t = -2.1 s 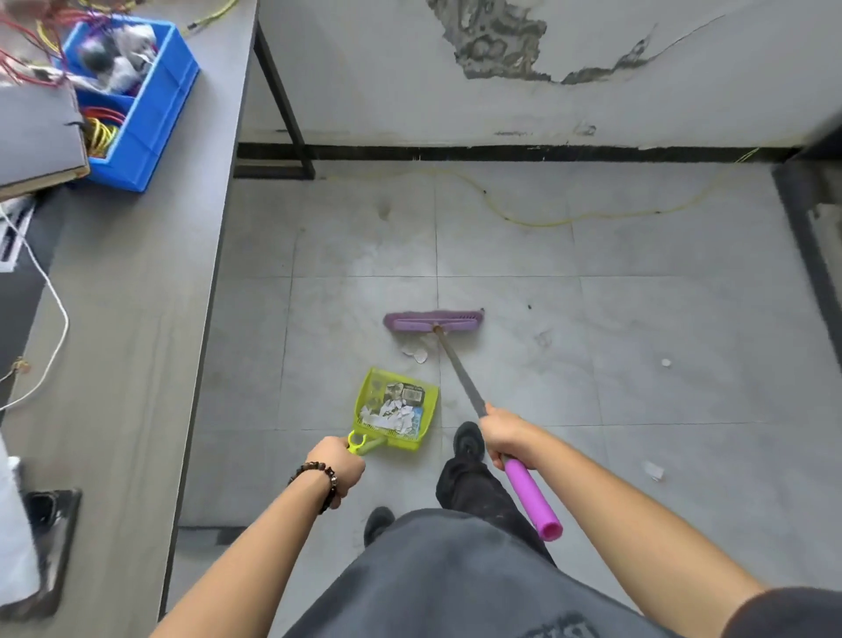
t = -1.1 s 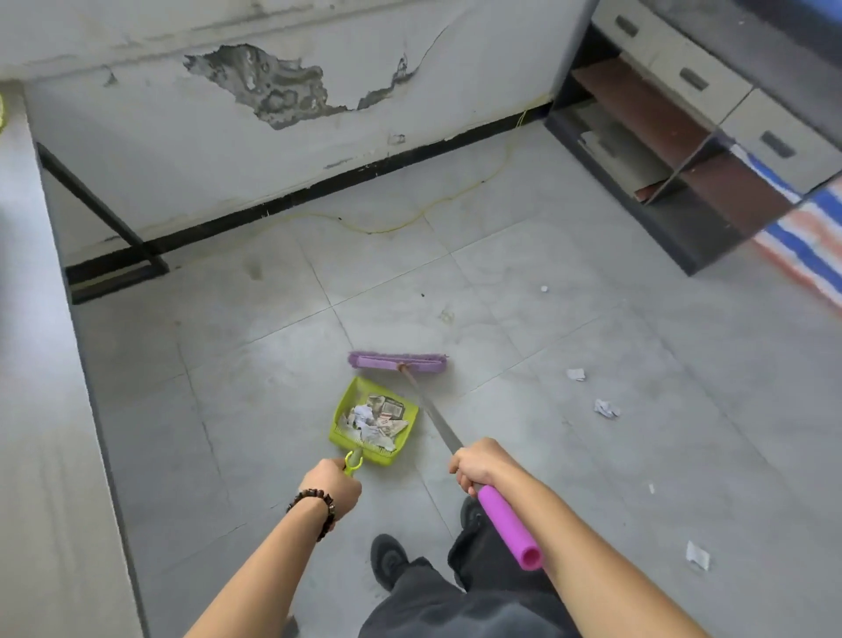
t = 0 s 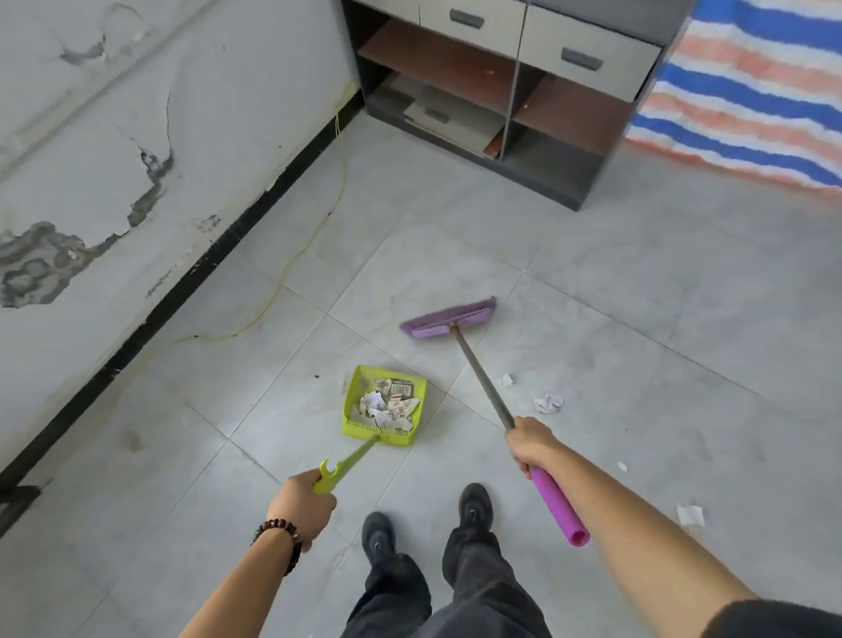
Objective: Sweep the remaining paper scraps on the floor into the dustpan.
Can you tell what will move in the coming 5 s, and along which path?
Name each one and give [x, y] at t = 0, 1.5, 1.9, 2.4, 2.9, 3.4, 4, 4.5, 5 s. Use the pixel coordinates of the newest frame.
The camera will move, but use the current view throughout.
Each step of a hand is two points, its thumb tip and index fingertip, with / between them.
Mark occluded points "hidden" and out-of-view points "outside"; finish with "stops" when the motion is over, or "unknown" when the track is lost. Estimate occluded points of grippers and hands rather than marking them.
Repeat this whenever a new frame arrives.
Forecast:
purple broom: [487, 384] [490, 501] [488, 487] [584, 561] outside outside outside outside outside
lime green long-handled dustpan: [382, 410] [433, 435] [416, 438] [470, 456] [661, 543] [703, 551] [590, 503] [495, 507] [359, 510]
pile of paper scraps: [387, 405] [441, 433] [420, 436] [473, 453] [668, 545] [709, 554] [594, 502] [502, 505] [363, 508]
square white paper scrap: [691, 516] [691, 516] [691, 516] [691, 516] [691, 516] outside [602, 529] hidden hidden
left hand: [314, 506]/[334, 491] [383, 426]/[389, 424] [364, 436]/[370, 438] [410, 457]/[419, 463] [567, 498]/[572, 507] [632, 506]/[632, 520] [537, 454]/[547, 458] [370, 471]/[396, 475] [283, 461]/[288, 473]
right hand: [519, 440]/[513, 442] [502, 567]/[496, 565] [526, 534]/[520, 547] [555, 627]/[563, 631] outside outside outside outside outside

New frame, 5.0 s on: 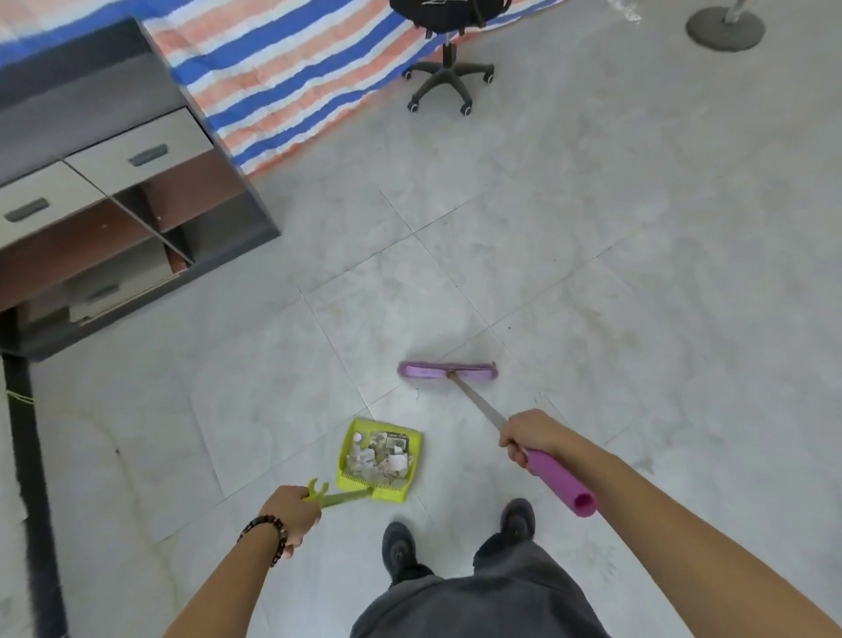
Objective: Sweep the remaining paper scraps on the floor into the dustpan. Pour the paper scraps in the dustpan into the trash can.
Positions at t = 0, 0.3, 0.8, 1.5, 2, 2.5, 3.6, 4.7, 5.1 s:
purple broom: [487, 409] [430, 419] [409, 501] [415, 494] [533, 505] outside outside outside outside
lime green long-handled dustpan: [378, 463] [345, 479] [331, 493] [327, 500] [439, 426] [711, 403] outside outside outside
pile of paper scraps: [378, 459] [362, 468] [354, 481] [354, 478] [442, 406] [637, 382] outside outside outside
left hand: [299, 518]/[313, 517] [272, 549]/[284, 546] [280, 543]/[282, 535] [307, 543]/[302, 541] [426, 482]/[431, 472] [648, 432]/[665, 428] outside outside outside
right hand: [508, 447]/[507, 449] [450, 465]/[445, 462] [458, 539]/[455, 533] [432, 572]/[420, 567] [542, 563]/[549, 566] [835, 531]/outside outside outside outside

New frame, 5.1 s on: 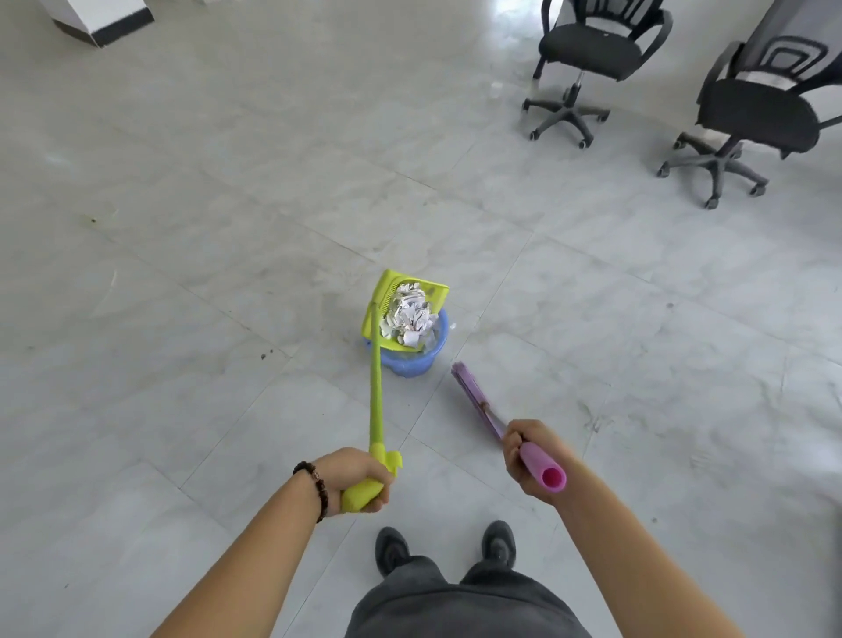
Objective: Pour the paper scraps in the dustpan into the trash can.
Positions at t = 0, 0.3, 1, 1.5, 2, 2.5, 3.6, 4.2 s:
purple broom: [501, 426] [507, 425] [523, 427] [526, 428] [522, 432] [530, 423] [524, 401] [543, 441]
lime green long-handled dustpan: [400, 317] [415, 315] [428, 301] [423, 309] [418, 310] [361, 305] [428, 431] [425, 433]
pile of paper scraps: [408, 314] [413, 316] [415, 326] [412, 334] stops
left hand: [392, 483]/[393, 478] [421, 462]/[416, 460] [415, 502]/[410, 496] [410, 501]/[408, 495] [408, 503]/[406, 499] [426, 500]/[419, 502] [416, 502]/[416, 492] [435, 467]/[435, 464]
right hand: [505, 435]/[511, 432] [512, 443]/[520, 438] [529, 444]/[532, 438] [530, 447]/[534, 443] [528, 447]/[532, 444] [534, 439]/[538, 436] [537, 444]/[537, 445] [585, 473]/[598, 467]

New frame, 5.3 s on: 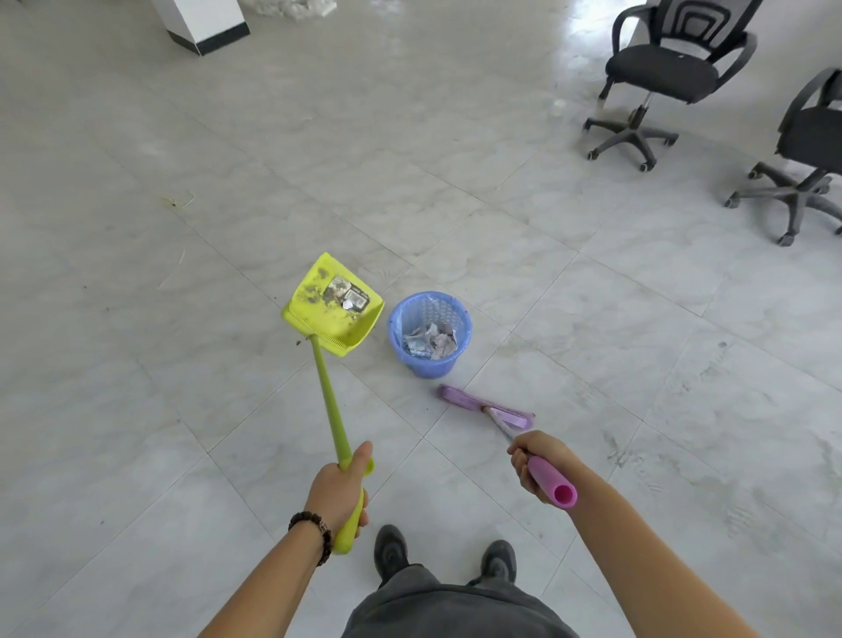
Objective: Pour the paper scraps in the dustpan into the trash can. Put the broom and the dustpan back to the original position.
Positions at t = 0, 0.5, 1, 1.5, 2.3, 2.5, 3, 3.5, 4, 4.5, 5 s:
purple broom: [507, 431] [505, 441] [500, 439] [483, 423] [631, 434] [833, 484] outside outside outside outside outside
lime green long-handled dustpan: [333, 308] [407, 324] [416, 311] [311, 299] [475, 425] [595, 406] outside outside outside outside outside
left hand: [367, 443]/[371, 475] [391, 523]/[361, 510] [393, 501]/[364, 489] [381, 383]/[362, 399] [494, 433]/[491, 420] [598, 425]/[600, 416] outside outside outside outside outside
right hand: [514, 456]/[515, 452] [512, 468]/[513, 464] [506, 467]/[507, 464] [508, 428]/[481, 419] [690, 390]/[682, 436] outside outside outside outside outside outside

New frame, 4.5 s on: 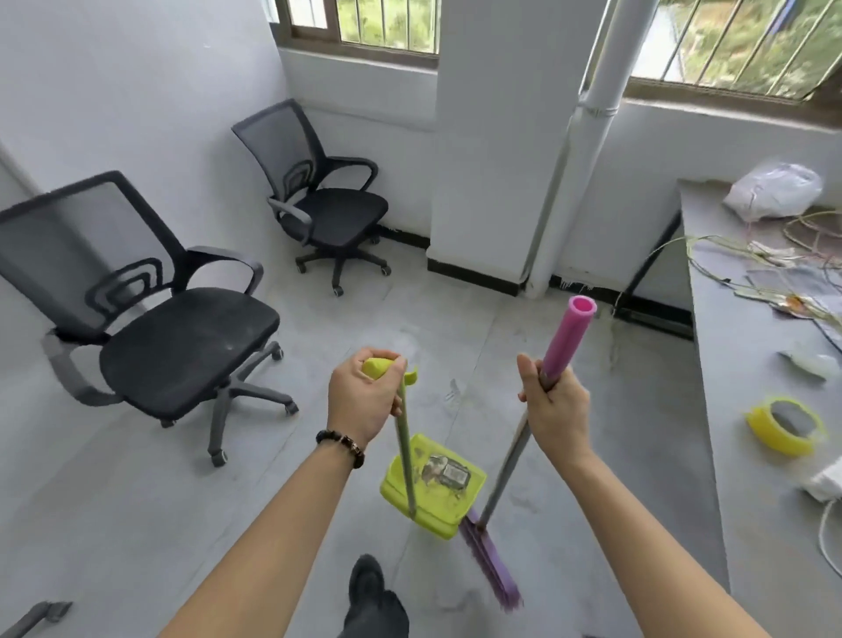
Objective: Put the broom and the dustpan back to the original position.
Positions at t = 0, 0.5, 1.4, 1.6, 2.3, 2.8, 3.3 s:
purple broom: [520, 441] [503, 244] [485, 126] [483, 125] [486, 131] [487, 127] [492, 127]
lime green long-handled dustpan: [432, 485] [433, 248] [434, 149] [439, 150] [453, 155] [462, 158] [460, 153]
left hand: [401, 360]/[398, 364] [427, 176]/[426, 185] [452, 132]/[449, 133] [451, 137]/[450, 142] [473, 128]/[473, 132] [472, 130]/[475, 130] [470, 125]/[467, 125]
right hand: [522, 360]/[530, 382] [530, 191]/[532, 208] [506, 108]/[505, 115] [500, 111]/[500, 119] [497, 121]/[500, 128] [497, 115]/[502, 126] [506, 107]/[509, 114]

